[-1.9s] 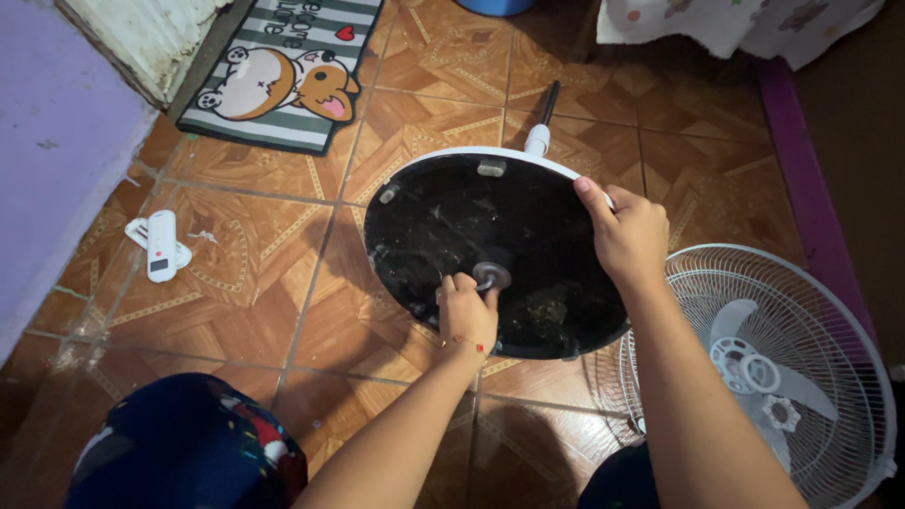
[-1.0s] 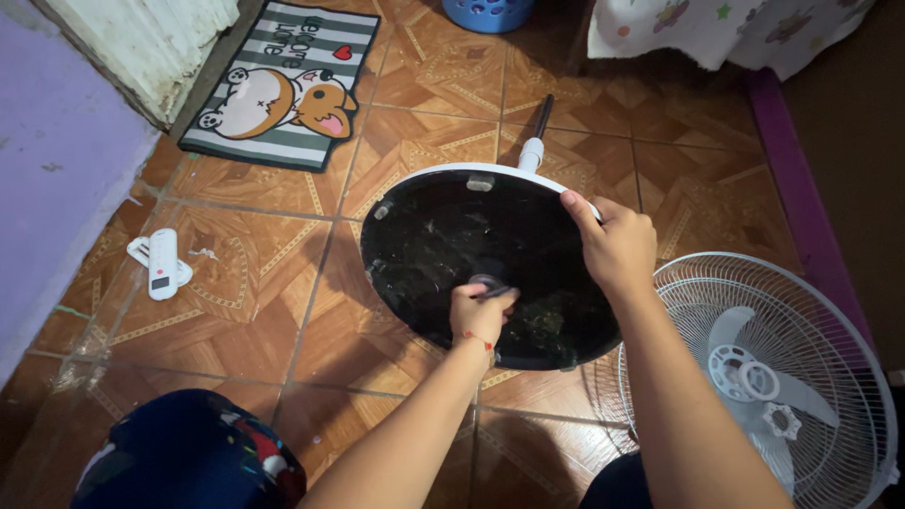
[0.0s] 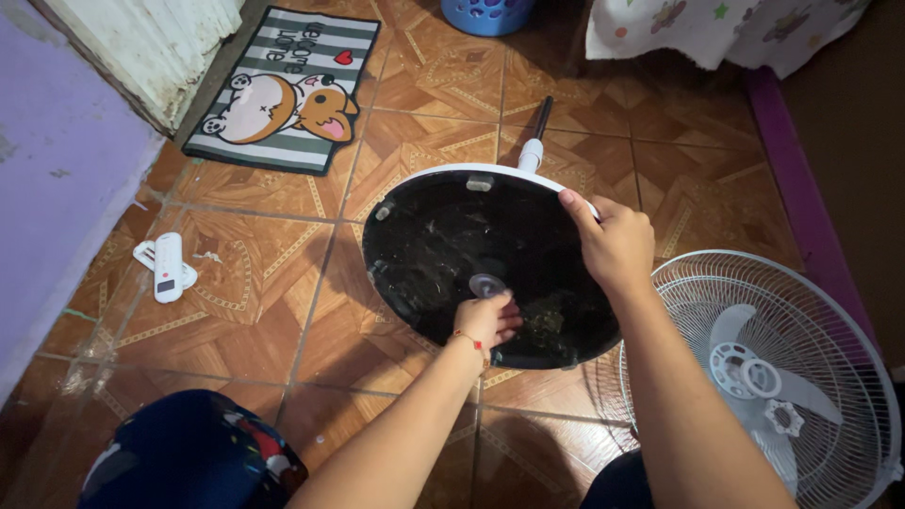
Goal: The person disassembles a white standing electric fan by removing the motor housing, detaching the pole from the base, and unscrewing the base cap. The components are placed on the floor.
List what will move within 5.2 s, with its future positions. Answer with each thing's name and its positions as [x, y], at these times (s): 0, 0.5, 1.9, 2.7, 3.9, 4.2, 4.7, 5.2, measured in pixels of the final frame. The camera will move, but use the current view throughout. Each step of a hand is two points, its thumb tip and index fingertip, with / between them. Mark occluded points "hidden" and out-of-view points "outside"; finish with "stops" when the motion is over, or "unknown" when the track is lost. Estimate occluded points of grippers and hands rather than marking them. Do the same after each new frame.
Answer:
left hand: [509, 296]/[512, 302] [503, 302]/[480, 288] [495, 290]/[484, 301] [478, 292]/[458, 288] [507, 309]/[492, 285] [474, 288]/[463, 287] [492, 300]/[478, 291] [480, 291]/[495, 301]

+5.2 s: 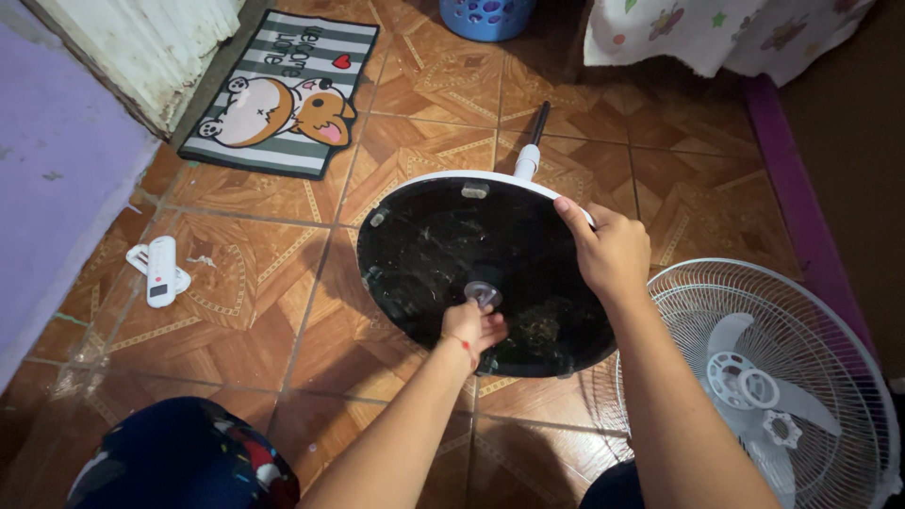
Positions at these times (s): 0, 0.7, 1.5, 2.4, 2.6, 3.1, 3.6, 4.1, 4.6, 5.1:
left hand: [476, 297]/[491, 306] [472, 286]/[448, 296] [481, 296]/[492, 305] [473, 300]/[484, 305] [468, 298]/[482, 300] [480, 298]/[477, 309] [486, 302]/[479, 303] [472, 315]/[469, 322] [487, 328]/[488, 317] [472, 294]/[462, 297]

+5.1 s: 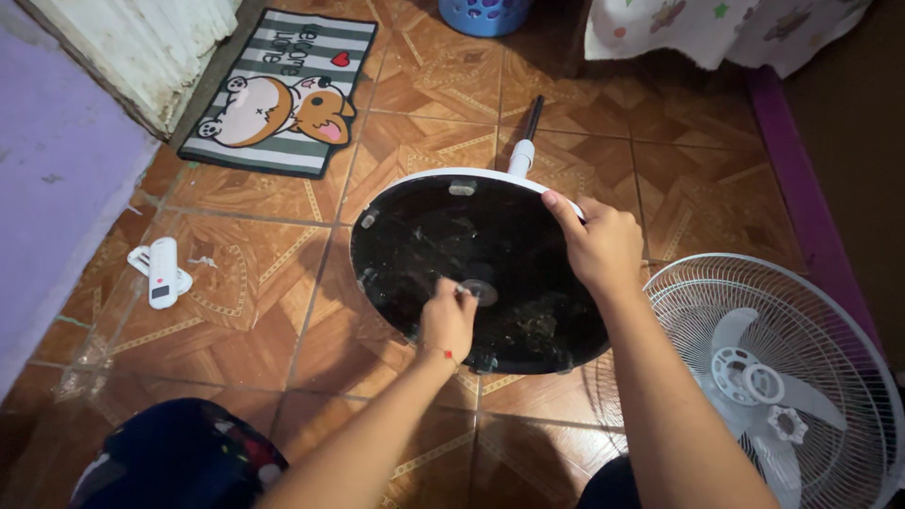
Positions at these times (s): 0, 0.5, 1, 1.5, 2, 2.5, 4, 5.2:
left hand: [469, 291]/[459, 294] [465, 309]/[466, 320] [487, 307]/[482, 280] [490, 331]/[480, 322] [485, 313]/[490, 296] [459, 327]/[444, 280] [481, 300]/[473, 301] [479, 311]/[497, 319]

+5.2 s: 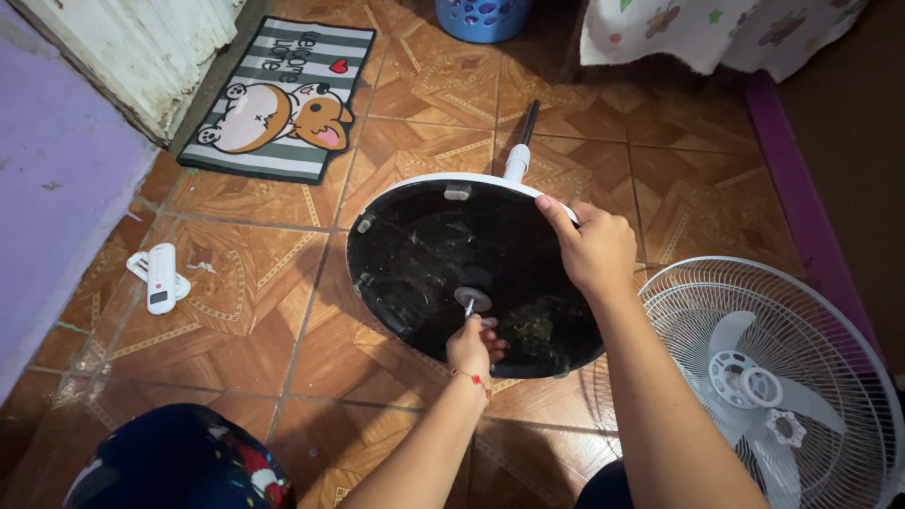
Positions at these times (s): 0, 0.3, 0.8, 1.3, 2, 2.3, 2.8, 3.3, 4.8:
fan stand with round base and pole: [477, 274] [478, 274] [478, 274] [477, 275] [484, 279] [487, 278] [494, 278] [483, 282] [495, 290]
L-shaped metal bolt with round washer: [471, 303] [470, 304] [473, 310] [464, 336] [497, 300] [542, 284] [486, 226] [600, 270] outside
left hand: [475, 317]/[493, 324] [472, 315]/[485, 323] [474, 315]/[475, 320] [461, 343]/[468, 334] [486, 322]/[513, 301] [536, 281]/[556, 288] [478, 220]/[493, 238] [587, 264]/[577, 244] [553, 268]/[550, 251]
right hand: [543, 198]/[570, 235] [544, 198]/[570, 237] [544, 198]/[567, 233] [547, 200]/[570, 234] [550, 202]/[573, 234] [552, 205]/[566, 227] [543, 228]/[576, 217] [633, 274]/[623, 236] outside

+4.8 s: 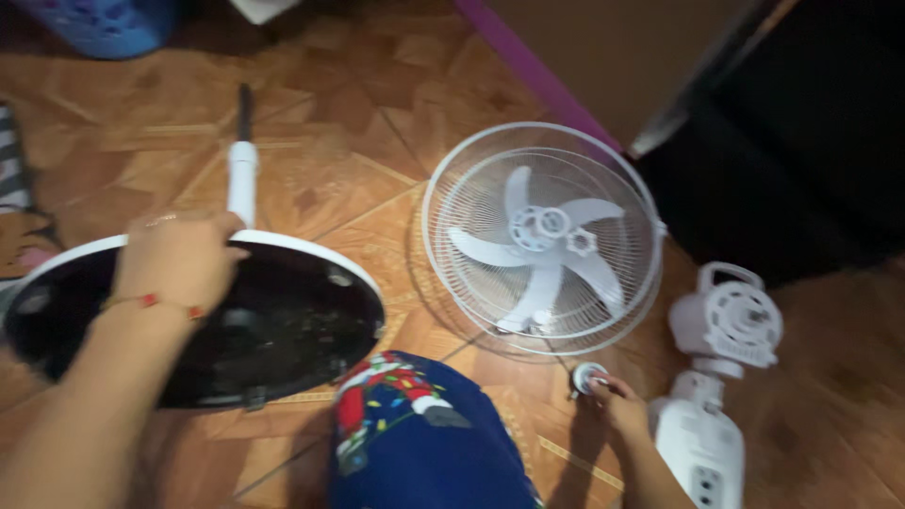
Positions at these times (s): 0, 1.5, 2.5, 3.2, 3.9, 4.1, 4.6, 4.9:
fan stand with round base and pole: [212, 311] [206, 318] [189, 321] [170, 308] [238, 287] [239, 283] [208, 347] [189, 412]
L-shaped metal bolt with round washer: [588, 379] [584, 373] [554, 409] hidden hidden hidden hidden hidden
left hand: [244, 254]/[233, 239] [258, 253]/[247, 243] [238, 238]/[238, 230] [162, 235]/[165, 210] [162, 219]/[173, 212] [148, 217]/[165, 209] [95, 366]/[103, 353] [108, 506]/[99, 497]
right hand: [593, 381]/[591, 372] [592, 370]/[600, 358] [514, 223]/[536, 204] [284, 181]/[297, 189] [231, 205]/[232, 217] [223, 208]/[224, 217] [182, 210]/[195, 204] [163, 252]/[181, 221]

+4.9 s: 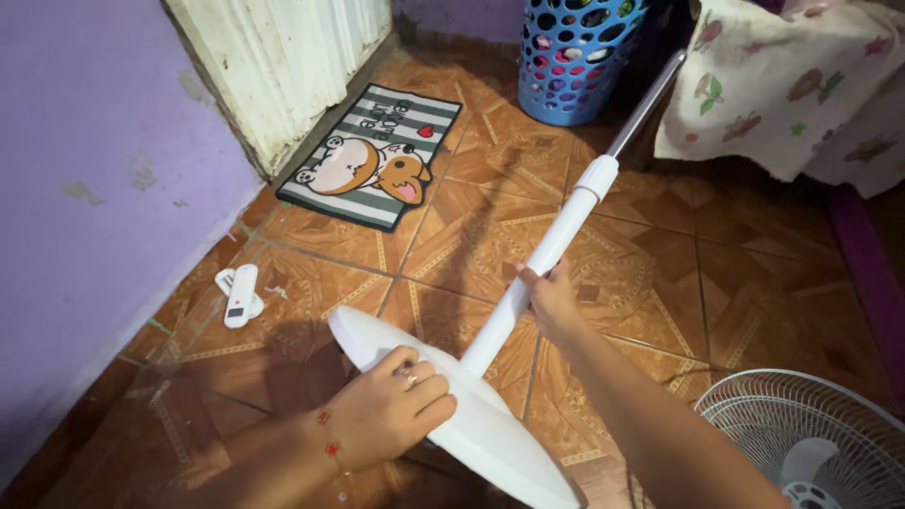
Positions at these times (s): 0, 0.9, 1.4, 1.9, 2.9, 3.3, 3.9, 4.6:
fan stand with round base and pole: [464, 389] [488, 381] [493, 383] [481, 369] [500, 379] [496, 379] [512, 382] [508, 378]
left hand: [436, 418]/[441, 408] [465, 500]/[463, 490] [497, 507]/[501, 490] unknown
right hand: [519, 268]/[541, 258] [513, 274]/[541, 246] [505, 312]/[532, 283] [505, 341]/[520, 319] [503, 344]/[518, 320] [487, 348]/[519, 307] [509, 327]/[516, 321] [515, 329]/[518, 323]

